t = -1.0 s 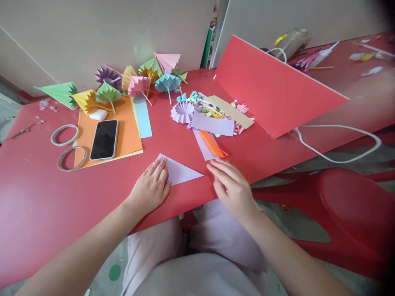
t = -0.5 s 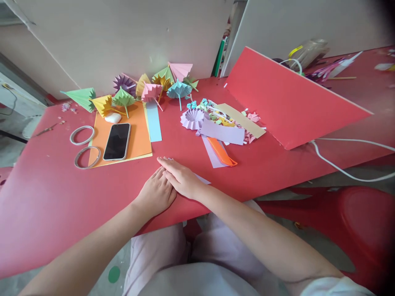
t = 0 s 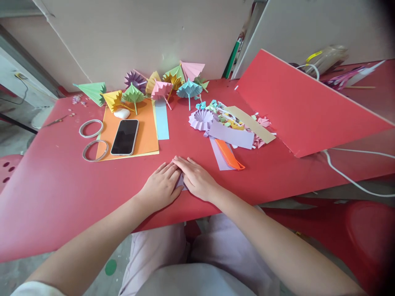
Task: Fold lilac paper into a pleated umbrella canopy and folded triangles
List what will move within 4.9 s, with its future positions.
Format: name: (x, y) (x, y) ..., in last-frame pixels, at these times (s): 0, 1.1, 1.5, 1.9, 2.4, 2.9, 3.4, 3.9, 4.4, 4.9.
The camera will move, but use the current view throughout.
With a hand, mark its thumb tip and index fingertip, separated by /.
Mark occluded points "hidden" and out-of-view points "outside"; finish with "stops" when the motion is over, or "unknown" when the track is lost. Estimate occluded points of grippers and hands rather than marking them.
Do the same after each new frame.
lilac paper triangle: (184, 177) (174, 180) stops
left hand: (182, 184)/(182, 170) (156, 207)/(152, 200) (202, 206)/(185, 173) (198, 212)/(180, 177) (193, 210)/(178, 178) (189, 215)/(175, 181) (189, 231)/(176, 190) (181, 222)/(165, 194) (153, 215)/(141, 201) (185, 218)/(174, 181)
right hand: (183, 172)/(172, 160) (171, 184)/(171, 162) (177, 179)/(172, 162) (175, 184)/(171, 162) (174, 187)/(171, 161) (177, 180)/(171, 163) (173, 181)/(170, 162) (170, 187)/(171, 162) unknown

